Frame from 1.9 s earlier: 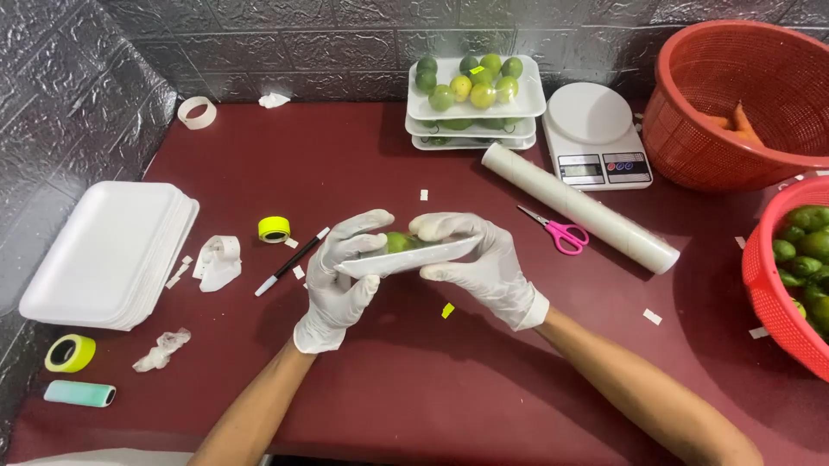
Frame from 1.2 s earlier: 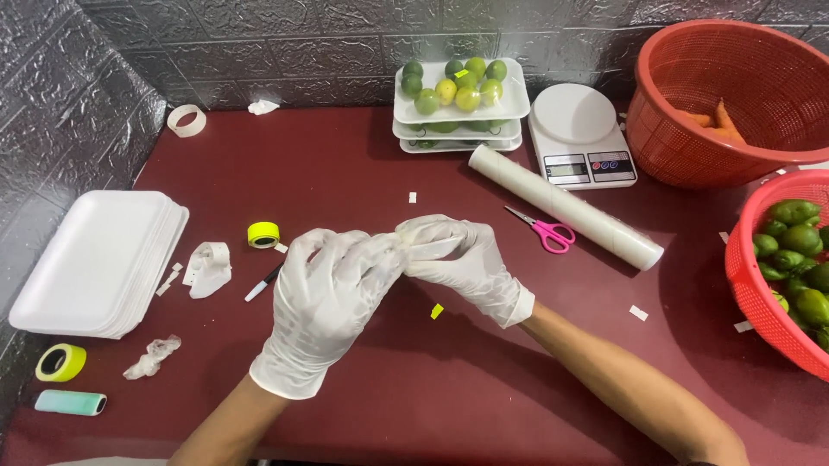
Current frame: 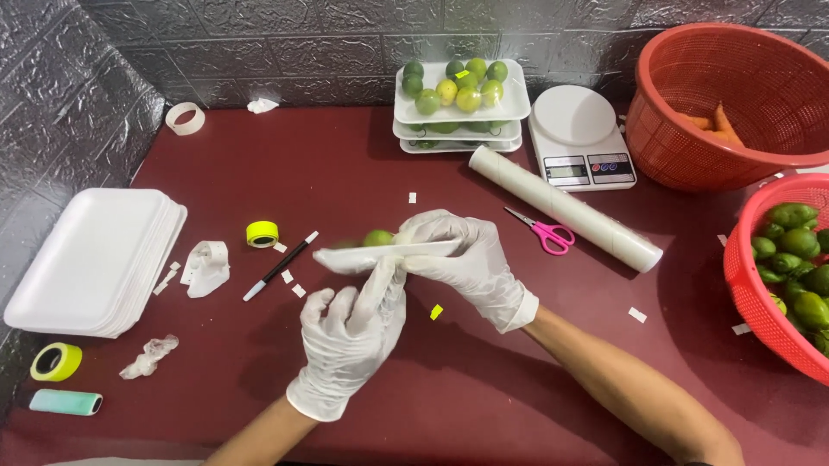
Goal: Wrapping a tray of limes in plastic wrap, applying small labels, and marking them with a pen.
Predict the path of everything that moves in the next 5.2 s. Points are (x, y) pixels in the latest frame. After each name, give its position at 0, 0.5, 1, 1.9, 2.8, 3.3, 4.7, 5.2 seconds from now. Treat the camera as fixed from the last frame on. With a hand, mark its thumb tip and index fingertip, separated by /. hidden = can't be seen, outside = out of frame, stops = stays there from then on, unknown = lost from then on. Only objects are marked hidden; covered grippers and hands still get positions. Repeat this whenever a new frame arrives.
white foam tray of limes: (387, 252) (386, 255) (388, 256) (385, 254) (400, 242) (409, 242) (423, 242) (425, 239)
left hand: (390, 279)/(392, 265) (358, 329)/(386, 307) (375, 255)/(372, 248) (389, 257)/(378, 252) (416, 223)/(399, 219) (421, 211)/(396, 230) (431, 222)/(416, 231) (408, 225)/(400, 214)
right hand: (402, 264)/(408, 254) (403, 260)/(412, 265) (394, 270)/(413, 250) (446, 250)/(449, 232) (437, 236)/(445, 223) (436, 245)/(429, 238) (437, 243)/(438, 230) (429, 234)/(435, 208)

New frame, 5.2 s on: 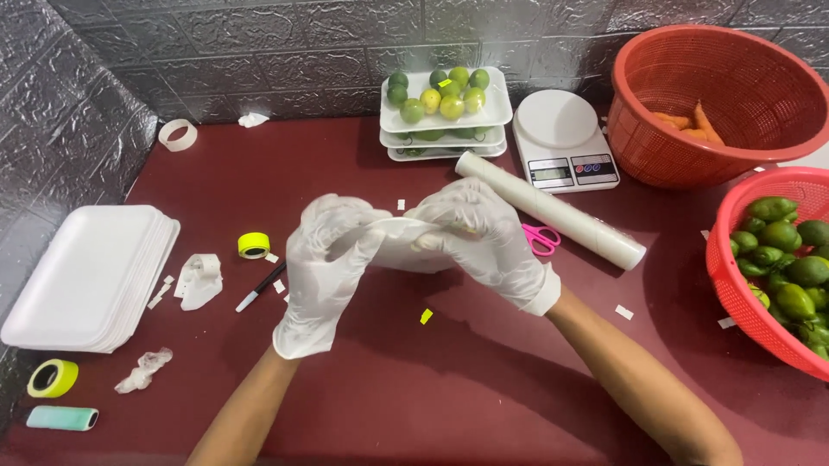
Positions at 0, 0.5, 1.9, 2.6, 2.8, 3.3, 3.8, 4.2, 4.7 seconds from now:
white foam tray of limes: (407, 243) (389, 260) (383, 258) (349, 284) (339, 294) (335, 295) (342, 293) (335, 298) (331, 302)
left hand: (390, 230)/(381, 219) (369, 238)/(367, 244) (363, 243)/(357, 239) (314, 286)/(303, 278) (309, 301)/(292, 287) (287, 279)/(288, 267) (249, 299)/(280, 302) (254, 292)/(274, 303) (307, 286)/(289, 274)
right hand: (411, 238)/(415, 212) (387, 246)/(399, 246) (396, 227)/(382, 209) (369, 261)/(366, 235) (352, 275)/(352, 242) (348, 281)/(359, 247) (360, 276)/(350, 253) (343, 291)/(343, 257) (331, 285)/(339, 258)

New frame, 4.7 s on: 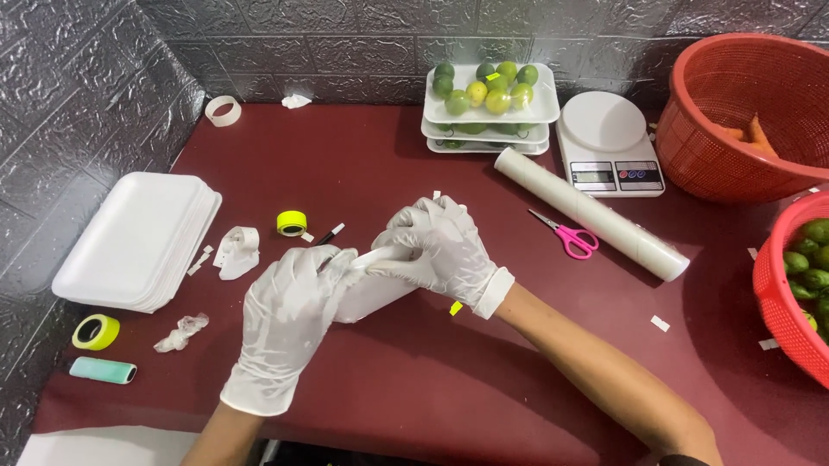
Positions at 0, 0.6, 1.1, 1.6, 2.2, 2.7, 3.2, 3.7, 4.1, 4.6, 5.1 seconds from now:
white foam tray of limes: (369, 283) (375, 282) (369, 279) (370, 278) (364, 282) (379, 276) (397, 269) (406, 269) (402, 264) (393, 268) (393, 270)
left hand: (350, 266)/(335, 252) (340, 276)/(329, 286) (371, 301)/(355, 267) (366, 303)/(354, 272) (358, 280)/(349, 262) (359, 285)/(353, 268) (413, 274)/(401, 250) (412, 248)/(400, 260) (412, 245)/(408, 243) (427, 283)/(422, 265) (423, 291)/(421, 261)
right hand: (369, 268)/(378, 242) (369, 258)/(388, 239) (375, 262)/(382, 257) (365, 260)/(383, 262) (377, 270)/(380, 260) (402, 272)/(391, 224) (430, 264)/(424, 241) (423, 261)/(419, 245) (422, 253)/(418, 240) (431, 255)/(419, 238) (428, 254)/(434, 254)

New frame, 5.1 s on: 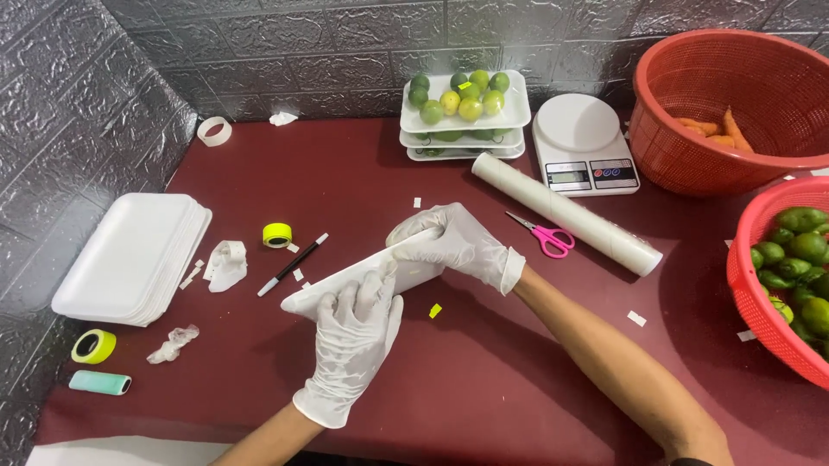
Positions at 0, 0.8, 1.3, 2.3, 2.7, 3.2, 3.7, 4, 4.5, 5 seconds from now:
left hand: (396, 293)/(391, 263) (372, 249)/(346, 205) (381, 261)/(363, 226) (431, 219)/(418, 223) (439, 236)/(422, 244) (434, 238)/(421, 243) (424, 253)/(430, 244) (428, 270)/(431, 245) (415, 261)/(407, 229) (426, 260)/(406, 253)
right hand: (396, 256)/(402, 256) (391, 262)/(390, 241) (430, 239)/(412, 235) (420, 248)/(412, 230) (417, 250)/(410, 226) (421, 253)/(411, 232) (431, 246)/(411, 235) (429, 246)/(411, 233) (429, 256)/(416, 241) (421, 256)/(419, 244)

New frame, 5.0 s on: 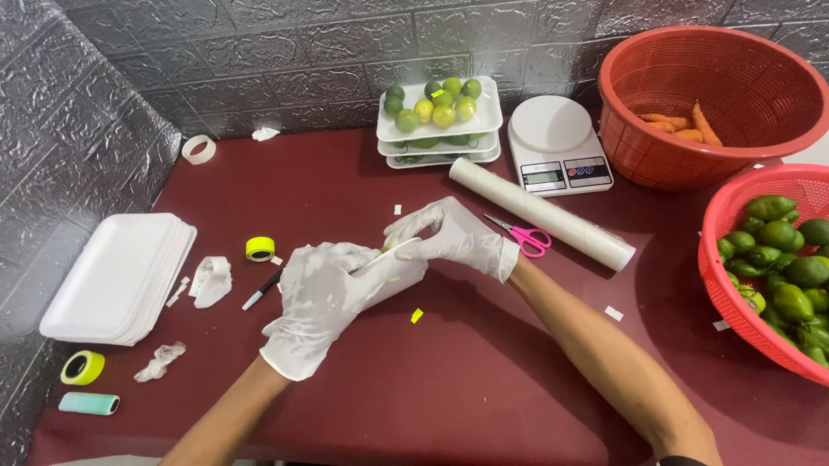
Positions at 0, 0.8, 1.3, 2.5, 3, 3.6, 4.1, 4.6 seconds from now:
white foam tray of limes: (359, 283) (376, 350) (400, 311) (418, 304) (436, 273) stops
neon yellow label roll: (260, 249) (260, 249) (260, 249) (260, 249) (260, 249) (260, 249) (331, 222) (395, 272)
left hand: (401, 265)/(384, 259) (312, 364)/(304, 343) (344, 334)/(324, 285) (354, 301)/(354, 301) (374, 288)/(370, 277) (278, 236)/(265, 210) (341, 209)/(337, 210) (407, 250)/(407, 266)
right hand: (396, 261)/(394, 250) (441, 346)/(382, 275) (394, 294)/(386, 246) (483, 264)/(476, 242) (491, 240)/(496, 217) (509, 228)/(506, 215) (485, 252)/(485, 233) (413, 299)/(405, 271)

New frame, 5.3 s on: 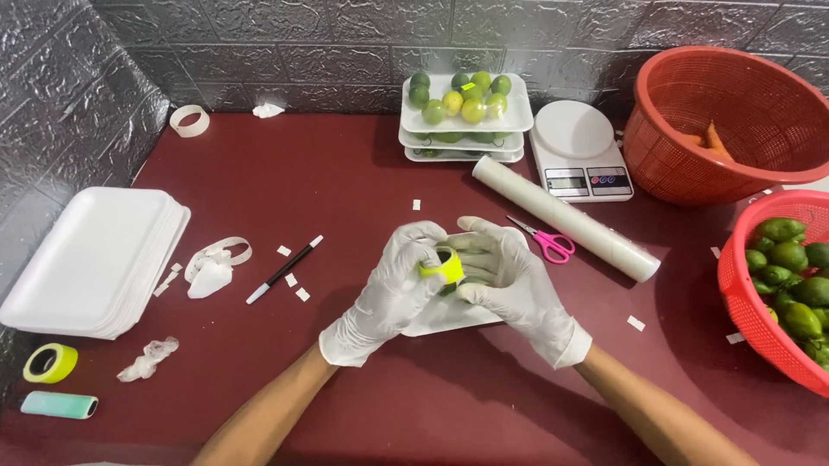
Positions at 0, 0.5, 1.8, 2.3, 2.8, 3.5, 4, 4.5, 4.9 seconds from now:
neon yellow label roll: (442, 265) (423, 266) (414, 282) (416, 275) (384, 247) (397, 261) (409, 275) (413, 285) (415, 292)
pink-handled scissors: (545, 241) (545, 241) (545, 241) (545, 241) (532, 237) (472, 287) (448, 327) stops
left hand: (446, 272)/(432, 269) (441, 270)/(438, 247) (431, 268)/(430, 266) (435, 266)/(434, 267) (399, 234)/(401, 234) (417, 248)/(416, 249) (424, 264)/(431, 266) (429, 274)/(434, 281) (431, 283)/(434, 283)
right hand: (446, 298)/(462, 217) (441, 274)/(455, 264) (434, 275)/(439, 253) (454, 265)/(456, 248) (546, 249)/(541, 239) (452, 309)/(460, 280) (444, 348)/(438, 320) (440, 348)/(436, 323) (448, 354)/(437, 325)

